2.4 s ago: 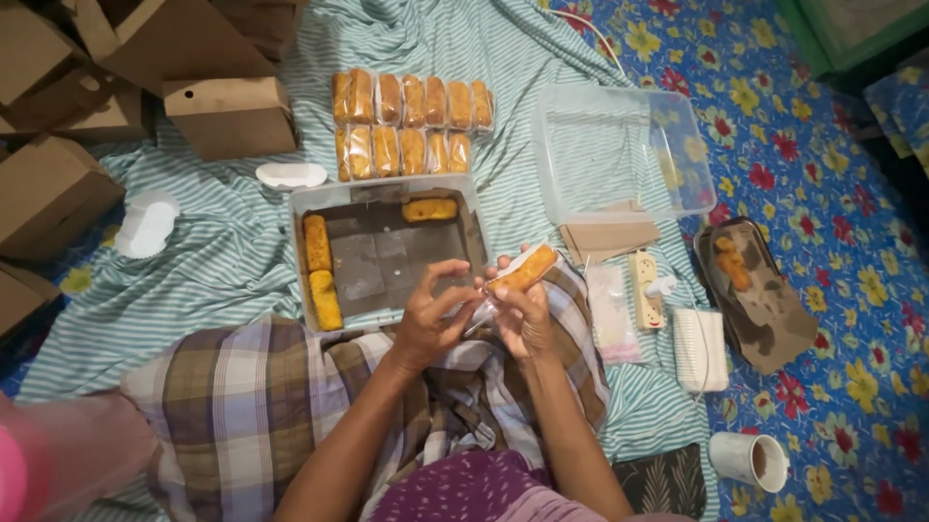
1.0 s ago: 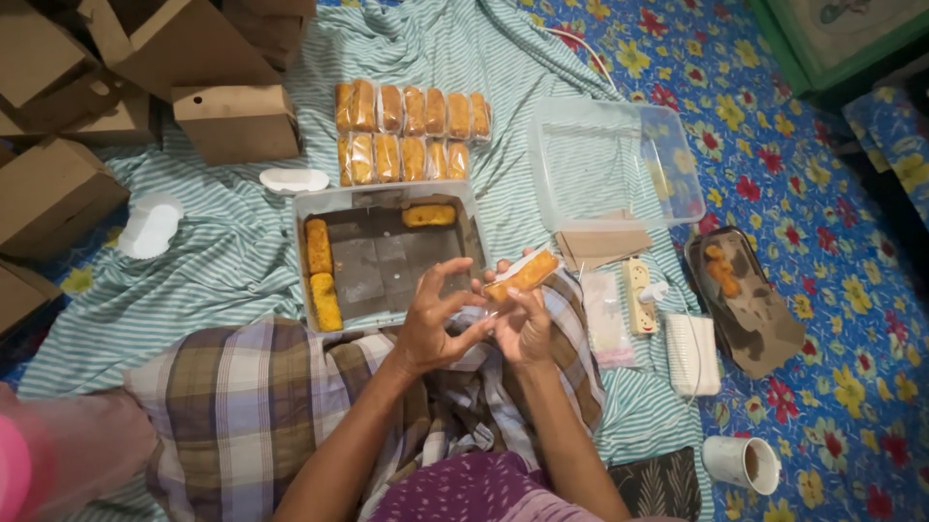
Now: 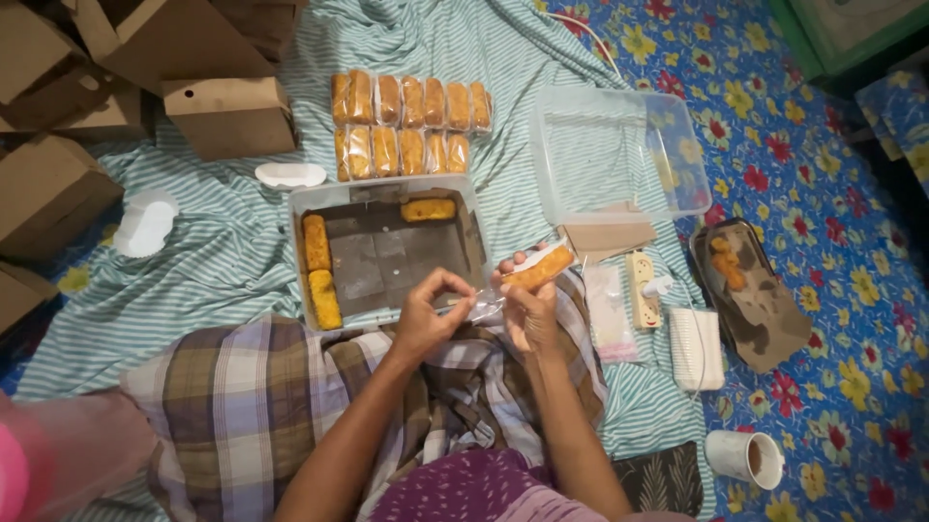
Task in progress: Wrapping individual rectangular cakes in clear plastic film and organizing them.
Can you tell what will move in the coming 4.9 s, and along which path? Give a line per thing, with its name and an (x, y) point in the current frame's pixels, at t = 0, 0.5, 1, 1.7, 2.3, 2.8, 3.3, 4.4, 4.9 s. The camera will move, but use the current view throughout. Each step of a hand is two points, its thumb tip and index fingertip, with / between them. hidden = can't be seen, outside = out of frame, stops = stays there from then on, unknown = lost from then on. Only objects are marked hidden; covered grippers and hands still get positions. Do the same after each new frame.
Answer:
golden rectangular cake in clear plastic wrapper: (539, 270) (531, 276) (531, 273) (526, 275) (523, 276) (514, 276) (514, 276) (521, 272) (528, 269)
left hand: (476, 305)/(470, 294) (476, 308)/(469, 279) (487, 317)/(478, 294) (493, 316)/(485, 298) (482, 303)/(474, 301) (479, 301)/(474, 298) (476, 300)/(475, 287) stops
right hand: (501, 289)/(538, 245) (491, 294)/(523, 254) (493, 290)/(526, 252) (488, 294)/(530, 252) (497, 288)/(510, 256) (528, 262)/(514, 249) (526, 263)/(510, 250) (488, 302)/(513, 258) (499, 296)/(515, 252)

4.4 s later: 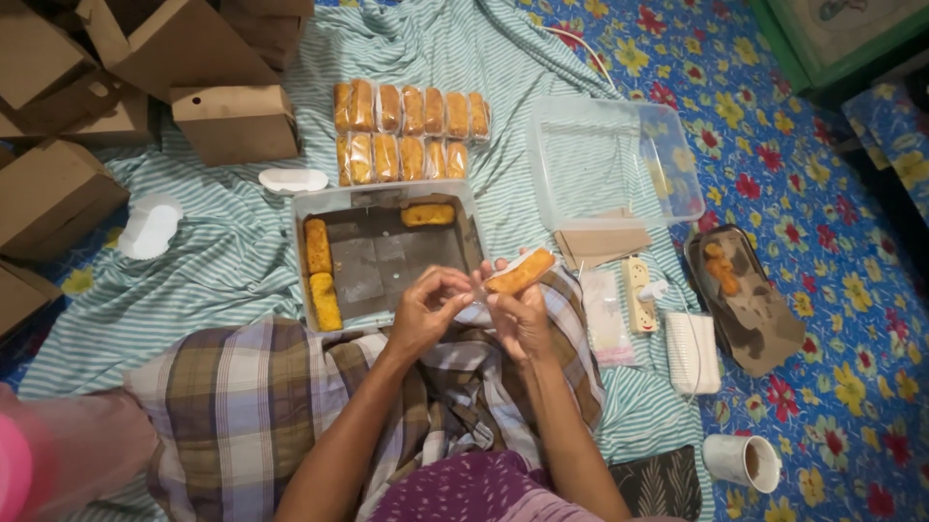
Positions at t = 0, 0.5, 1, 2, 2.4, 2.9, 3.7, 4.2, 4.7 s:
right hand: (487, 302)/(512, 260) (498, 296)/(514, 254) (501, 295)/(510, 258) (511, 286)/(513, 259) (504, 291)/(508, 260) (505, 288)/(509, 257) (486, 297)/(503, 251) (491, 295)/(505, 255) (479, 300)/(503, 251)

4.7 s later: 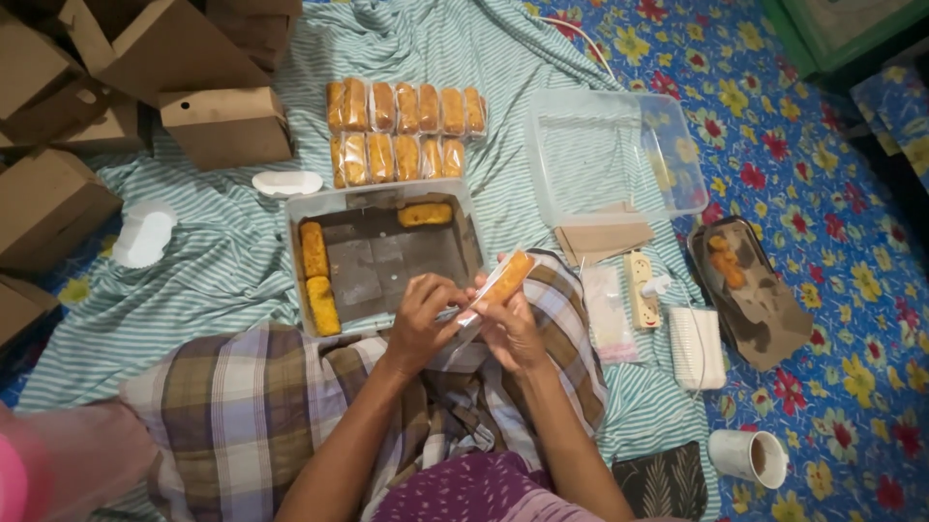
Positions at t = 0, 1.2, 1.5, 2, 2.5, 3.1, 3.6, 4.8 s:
golden rectangular cake in clear plastic wrapper: (505, 281) (544, 304) (554, 315) (545, 327) (540, 331) (504, 313) (473, 296) (447, 322)
left hand: (473, 310)/(463, 306) (415, 304)/(405, 259) (409, 296)/(411, 287) (432, 297)/(421, 300) (414, 290)/(407, 296) (424, 283)/(415, 288) (404, 245)/(404, 235) (434, 277)/(437, 278)
right hand: (478, 307)/(501, 256) (515, 328)/(525, 293) (522, 343)/(538, 303) (515, 361)/(532, 299) (510, 365)/(516, 316) (480, 347)/(484, 304) (453, 339)/(459, 271) (434, 374)/(428, 327)

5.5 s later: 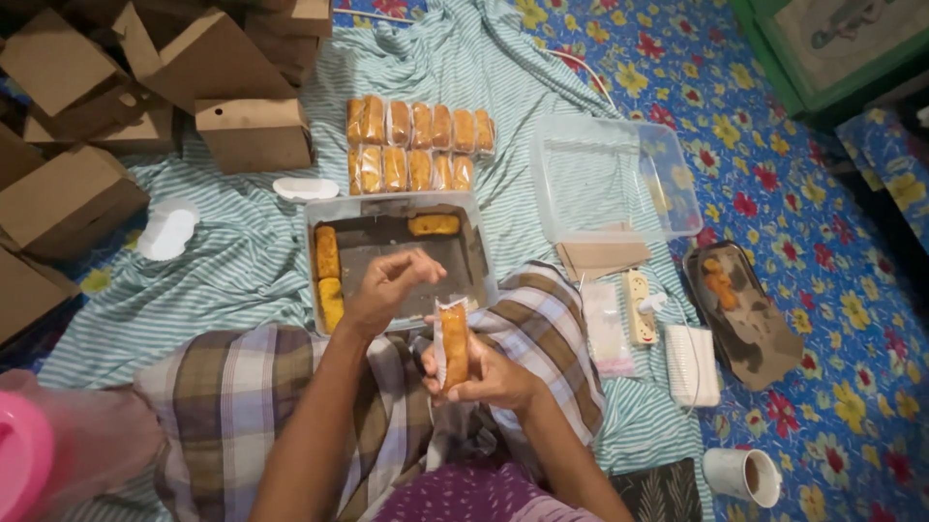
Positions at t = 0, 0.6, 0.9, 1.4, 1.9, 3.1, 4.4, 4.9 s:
golden rectangular cake in clear plastic wrapper: (453, 344) (455, 351) (453, 356) (446, 374) (444, 371) (453, 368) (468, 339) (470, 327)
left hand: (427, 265)/(432, 284) (441, 280)/(462, 285) (454, 304)/(465, 302) (446, 326)/(447, 326) (449, 309)/(440, 318) (449, 326)/(464, 321) (451, 297)/(454, 301) (453, 283)/(453, 292)
right hand: (450, 400)/(428, 318) (461, 405)/(429, 341) (462, 409)/(430, 347) (462, 428)/(414, 353) (461, 425)/(411, 349) (469, 423)/(421, 351) (471, 389)/(451, 347) (469, 376)/(446, 325)

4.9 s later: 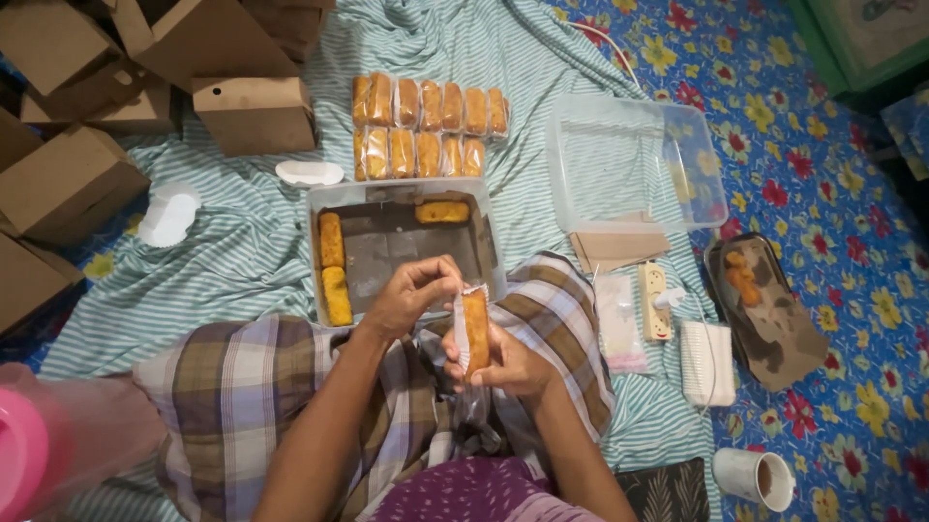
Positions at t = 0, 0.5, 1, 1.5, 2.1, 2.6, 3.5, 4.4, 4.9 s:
golden rectangular cake in clear plastic wrapper: (475, 329) (476, 333) (470, 338) (471, 334) (474, 330) (470, 337) (459, 337) (485, 312) (485, 320)
left hand: (458, 282)/(458, 292) (459, 291)/(463, 291) (437, 267)/(440, 280) (460, 292)/(459, 298) (451, 272)/(456, 271) (459, 290)/(458, 297) (479, 309)/(475, 271) (472, 294)/(465, 255) (477, 307)/(467, 253)
right hand: (473, 381)/(450, 326) (471, 386)/(453, 333) (466, 394)/(443, 310) (469, 387)/(452, 336) (472, 385)/(448, 308) (468, 387)/(454, 338) (459, 379)/(460, 310) (480, 359)/(472, 304) (479, 364)/(469, 306)

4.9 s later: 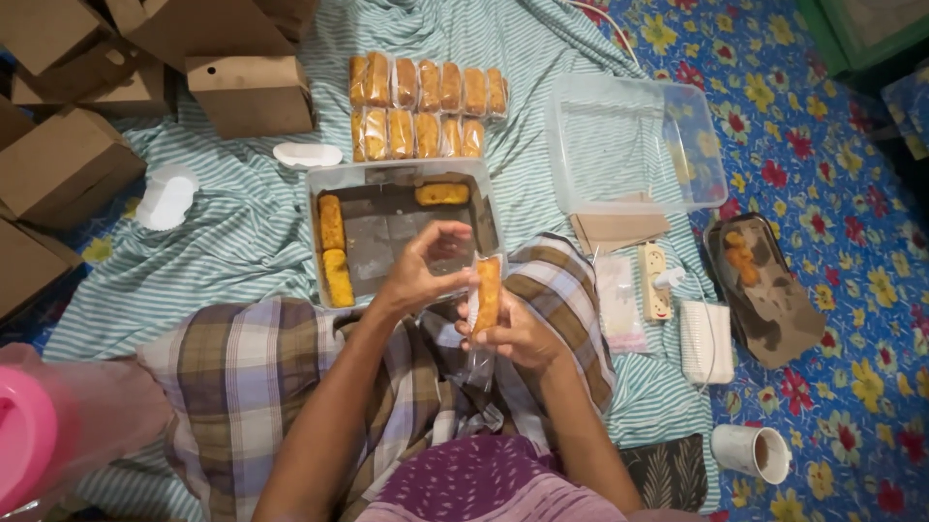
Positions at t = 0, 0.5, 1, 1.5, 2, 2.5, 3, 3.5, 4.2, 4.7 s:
golden rectangular cake in clear plastic wrapper: (486, 294) (508, 271) (554, 249) (539, 256) stops
left hand: (478, 281)/(468, 228) (483, 289)/(473, 231) (483, 282)/(479, 268) (490, 296)/(488, 276) (487, 290)/(490, 279) (488, 288)/(489, 284) (492, 291)/(493, 279) (492, 291)/(489, 280) (492, 290)/(488, 289) (501, 308)/(492, 291)
right hand: (481, 338)/(470, 281) (490, 302)/(487, 262) (533, 270)/(550, 225) (517, 277)/(530, 235) (506, 281)/(529, 236) (514, 277)/(537, 234) (512, 276)/(536, 235) (509, 280)/(537, 237) stops

